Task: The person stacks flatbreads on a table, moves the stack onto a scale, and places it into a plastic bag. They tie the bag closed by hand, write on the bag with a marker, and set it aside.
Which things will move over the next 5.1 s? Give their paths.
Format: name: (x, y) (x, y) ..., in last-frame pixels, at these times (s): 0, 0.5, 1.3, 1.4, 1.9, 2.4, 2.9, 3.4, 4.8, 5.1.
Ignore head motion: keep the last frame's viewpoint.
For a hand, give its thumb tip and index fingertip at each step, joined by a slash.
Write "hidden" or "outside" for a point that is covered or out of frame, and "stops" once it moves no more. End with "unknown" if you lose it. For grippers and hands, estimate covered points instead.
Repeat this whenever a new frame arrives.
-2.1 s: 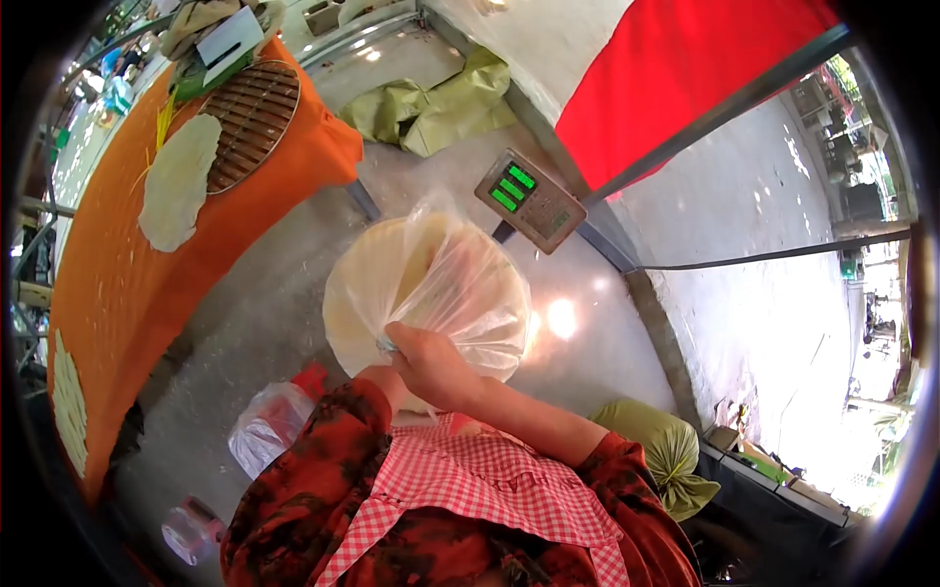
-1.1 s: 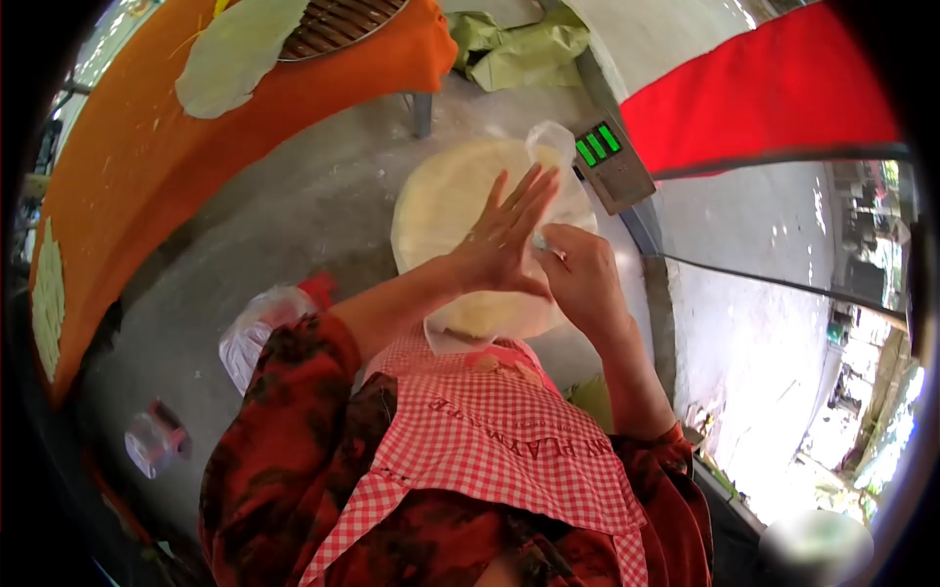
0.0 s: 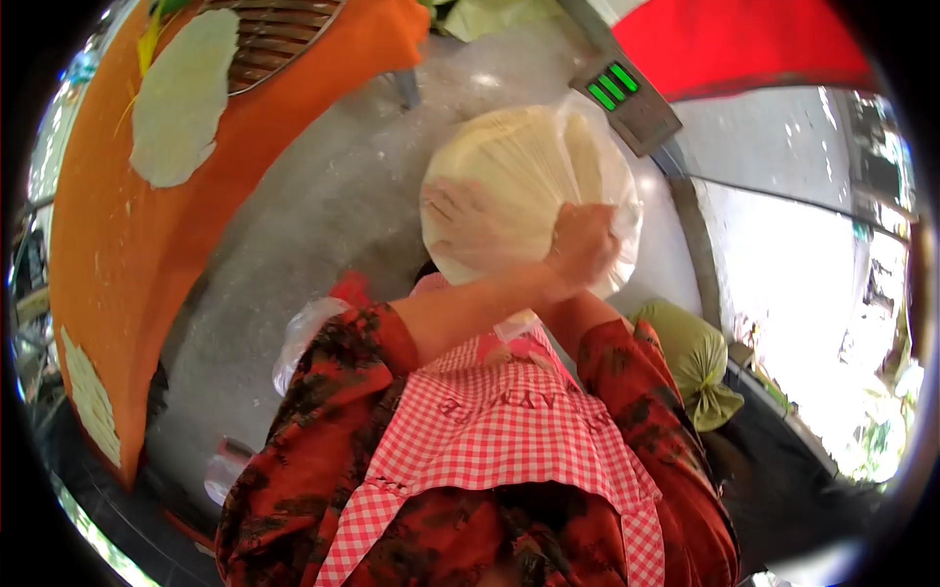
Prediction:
clear plastic bag of flatbreads: (530, 208) (535, 214) (552, 219) (549, 217) (546, 212) (551, 199) (552, 188) (553, 186) (567, 191) (572, 195)
left hand: (615, 231)/(616, 230) (622, 231)/(616, 233) (616, 213)/(600, 237) (613, 210)/(596, 232) (608, 229)/(603, 240) (613, 235)/(613, 237) (604, 239)/(608, 243) (605, 233)/(610, 240) stops
right hand: (436, 243)/(430, 200) (491, 294)/(479, 271) (534, 304)/(536, 306) (535, 301)/(533, 305) (578, 236)/(598, 236) (505, 189)/(515, 151) (501, 170)/(508, 123) (479, 186)/(486, 145) unknown

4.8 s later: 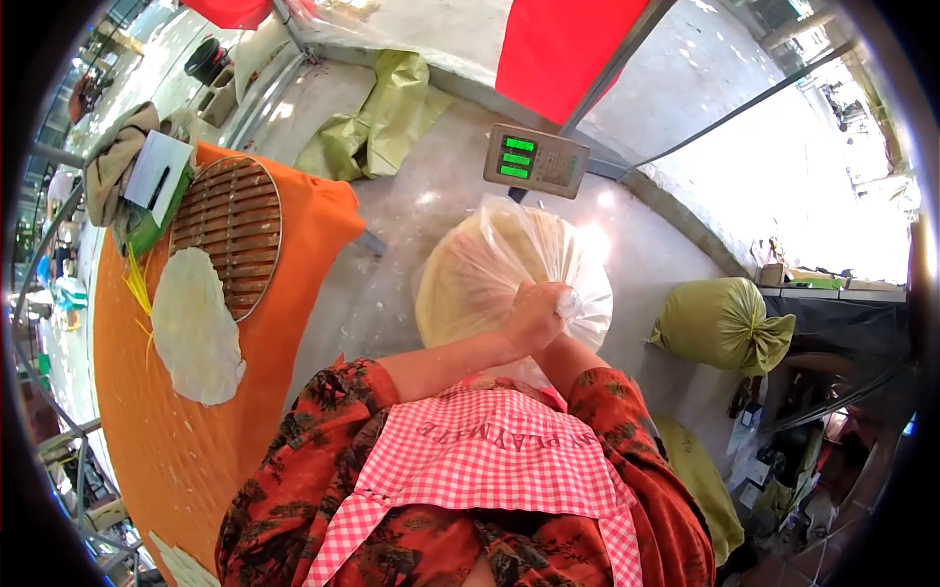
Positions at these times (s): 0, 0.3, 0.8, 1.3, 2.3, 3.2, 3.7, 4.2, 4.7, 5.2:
clear plastic bag of flatbreads: (513, 291) (517, 292) (527, 290) (523, 291) (508, 293) (509, 298) (521, 301) (532, 315) (534, 310) (538, 318)

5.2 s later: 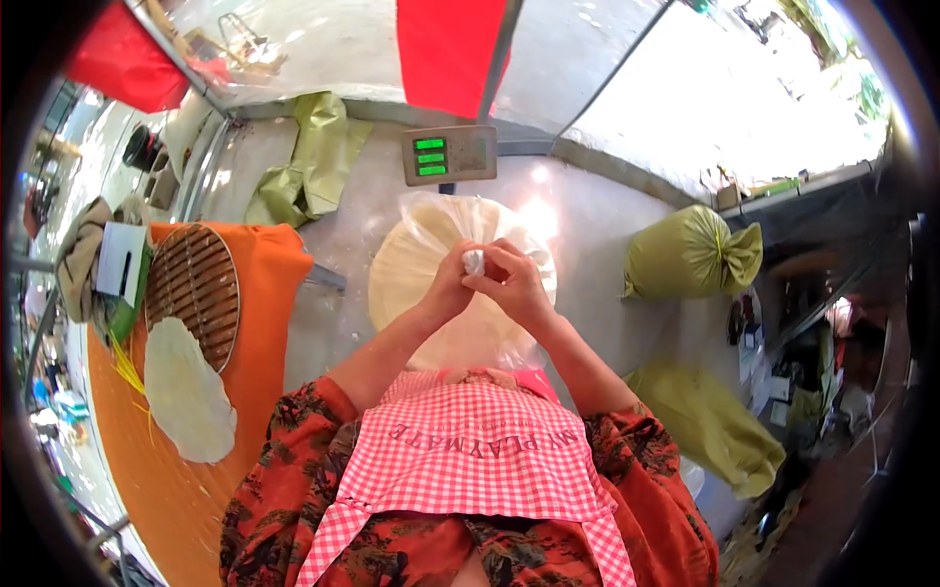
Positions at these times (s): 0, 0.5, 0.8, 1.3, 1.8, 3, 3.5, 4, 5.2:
clear plastic bag of flatbreads: (463, 282) (458, 280) (456, 280) (439, 273) (442, 271) (442, 261) (451, 268) (451, 265) (433, 250)
left hand: (485, 267)/(489, 263) (472, 280)/(467, 265) (439, 268)/(450, 269) (471, 282)/(460, 247) (477, 288)/(474, 260) (453, 267)/(452, 267) (456, 308)/(457, 302) (456, 277)/(455, 278) (451, 280)/(461, 287)
right hand: (475, 270)/(478, 256) (469, 263)/(472, 254) (468, 265)/(463, 256) (454, 263)/(432, 263) (435, 272)/(430, 272) (455, 250)/(430, 248) (479, 219)/(476, 214) (463, 254)/(456, 252) (454, 249)/(463, 257)

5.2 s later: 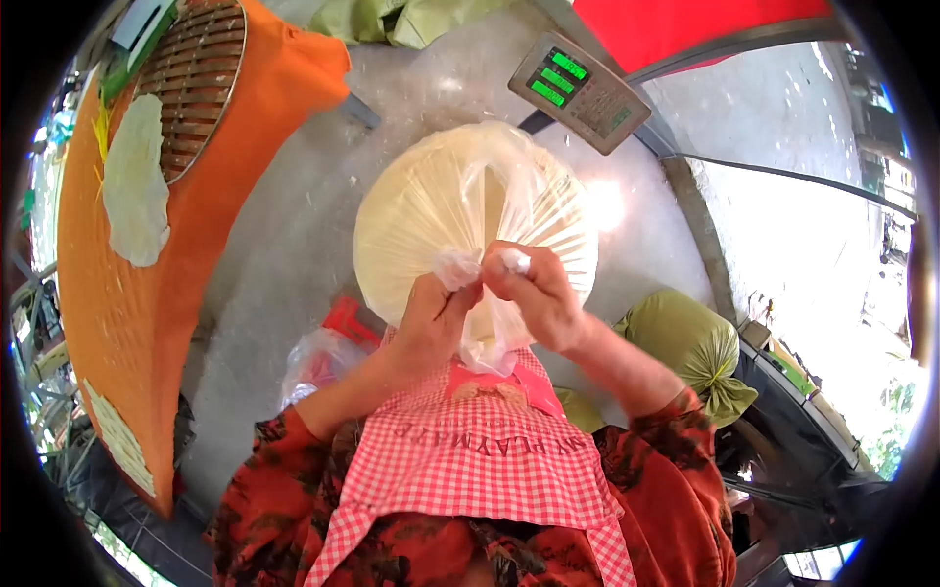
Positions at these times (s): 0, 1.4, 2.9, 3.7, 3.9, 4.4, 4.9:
clear plastic bag of flatbreads: (476, 235) (478, 249) (473, 257) (478, 257) (484, 255) (503, 272) (505, 268)
left hand: (470, 283)/(476, 298) (475, 264)/(482, 264) (472, 250)/(467, 245) (433, 319)/(441, 312) (468, 335)/(482, 332) (477, 331)/(495, 329) (471, 329)/(502, 320)
right hand: (502, 262)/(506, 278) (448, 282)/(447, 274) (481, 252)/(477, 244) (505, 300)/(515, 292) (495, 316)/(505, 312) (492, 340)/(493, 339) (480, 344)/(482, 341)

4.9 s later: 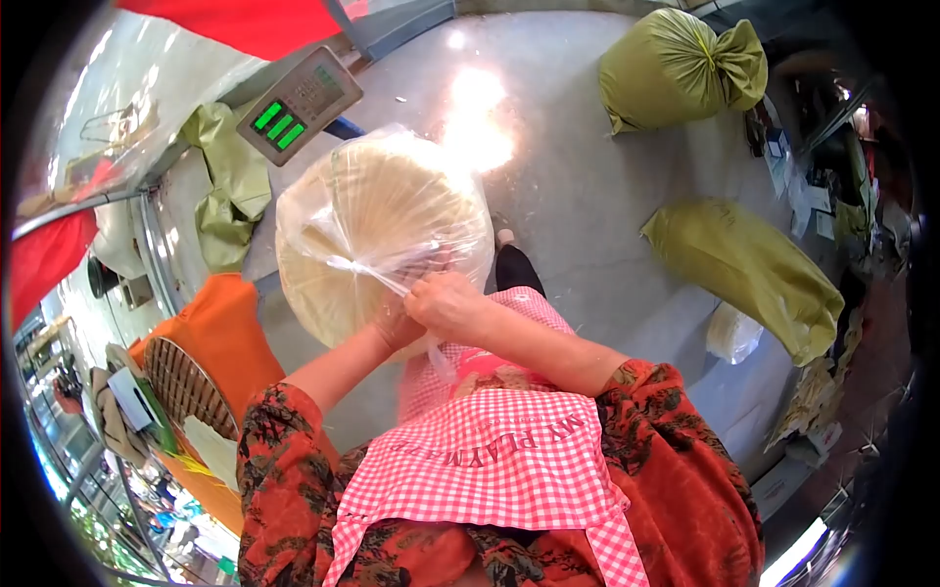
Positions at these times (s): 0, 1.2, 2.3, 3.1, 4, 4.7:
clear plastic bag of flatbreads: (383, 247) (369, 257) (342, 287) (357, 272) (323, 285) (320, 283)
left hand: (438, 300)/(447, 267) (432, 299)/(443, 277) (413, 331)/(410, 341) (313, 254)/(320, 259) (290, 253)/(294, 262) (301, 243)/(298, 249)
right hand: (423, 310)/(422, 306) (424, 293)/(425, 294) (398, 332)/(388, 326) (328, 244)/(319, 249) (331, 271)/(304, 272) (334, 286)/(301, 289)

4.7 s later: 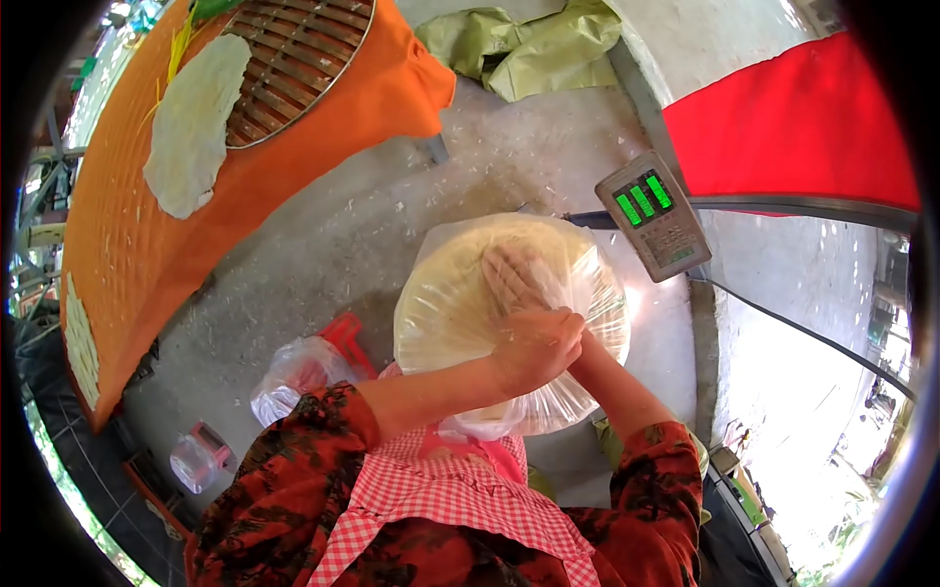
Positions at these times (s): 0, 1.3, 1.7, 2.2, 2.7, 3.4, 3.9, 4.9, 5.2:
clear plastic bag of flatbreads: (511, 323) (514, 325) (511, 322) (523, 327) (526, 336) (523, 360) (539, 365) (533, 362) (534, 354)
left hand: (575, 336)/(569, 333) (445, 248)/(440, 248) (434, 241)/(433, 245) (457, 242)/(455, 242) (459, 243)/(456, 243) (554, 351)/(582, 322) (588, 320)/(597, 319) (584, 312)/(595, 319) (581, 313)/(592, 322)
right hand: (494, 314)/(484, 269) (478, 320)/(470, 269) (469, 317)/(466, 258) (476, 318)/(487, 253) (487, 309)/(529, 249) (521, 319)/(534, 288) (526, 313)/(541, 288) (570, 290)/(602, 298) (587, 284)/(607, 290)

